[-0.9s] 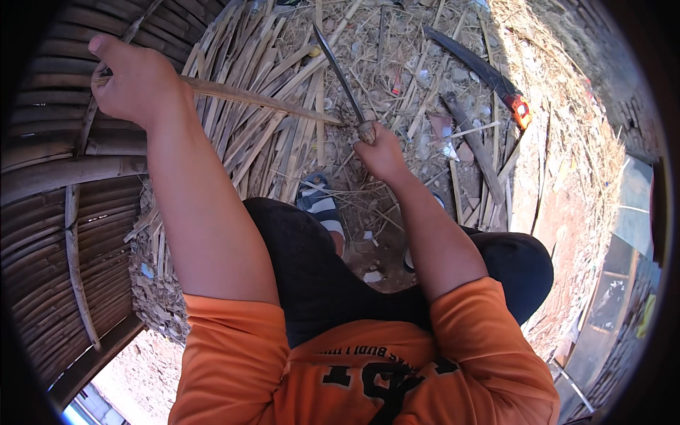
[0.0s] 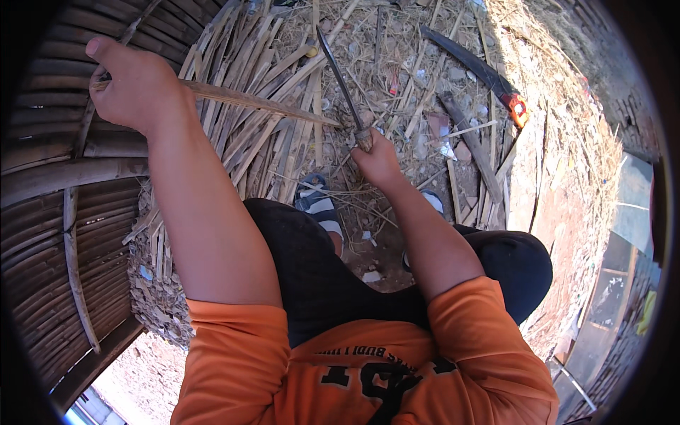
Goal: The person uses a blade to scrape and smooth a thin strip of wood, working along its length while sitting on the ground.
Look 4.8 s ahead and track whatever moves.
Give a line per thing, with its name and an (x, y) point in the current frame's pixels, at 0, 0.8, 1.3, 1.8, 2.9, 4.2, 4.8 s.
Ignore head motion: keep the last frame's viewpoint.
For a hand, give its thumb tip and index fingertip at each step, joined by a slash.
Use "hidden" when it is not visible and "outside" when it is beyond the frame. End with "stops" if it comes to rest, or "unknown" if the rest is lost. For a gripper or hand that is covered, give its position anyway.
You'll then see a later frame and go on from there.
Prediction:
long thin bamboo strip: (240, 99) (240, 101) (236, 103) (229, 93) (226, 95) (229, 98) (231, 98)
machete with wooden handle: (347, 93) (351, 99) (359, 147) (368, 99) (347, 140) (348, 102) (361, 105)
left hand: (98, 44)/(125, 55) (95, 49)/(124, 58) (93, 51)/(123, 59) (68, 74)/(88, 79) (78, 78)/(101, 66) (83, 77)/(96, 77) (85, 76)/(102, 72)
right hand: (355, 153)/(363, 139) (358, 156)/(364, 146) (370, 186)/(370, 185) (367, 146)/(372, 137) (362, 177)/(370, 168) (356, 161)/(365, 149) (361, 152)/(366, 146)

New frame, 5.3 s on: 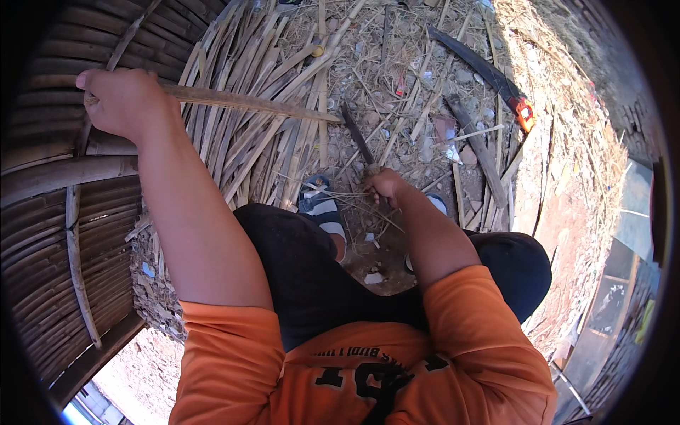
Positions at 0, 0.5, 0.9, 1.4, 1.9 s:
long thin bamboo strip: (236, 101) (237, 105) (235, 103) (237, 106) (217, 84)
machete with wooden handle: (362, 146) (357, 148) (369, 134) (363, 151) (410, 71)
left hand: (87, 77)/(109, 68) (90, 77)/(109, 72) (90, 79)/(110, 70) (91, 80)/(110, 72) (34, 153)/(55, 143)
right hand: (368, 183)/(370, 180) (368, 178)/(377, 173) (365, 168)/(365, 167) (371, 187)/(374, 188) (376, 106)/(382, 103)

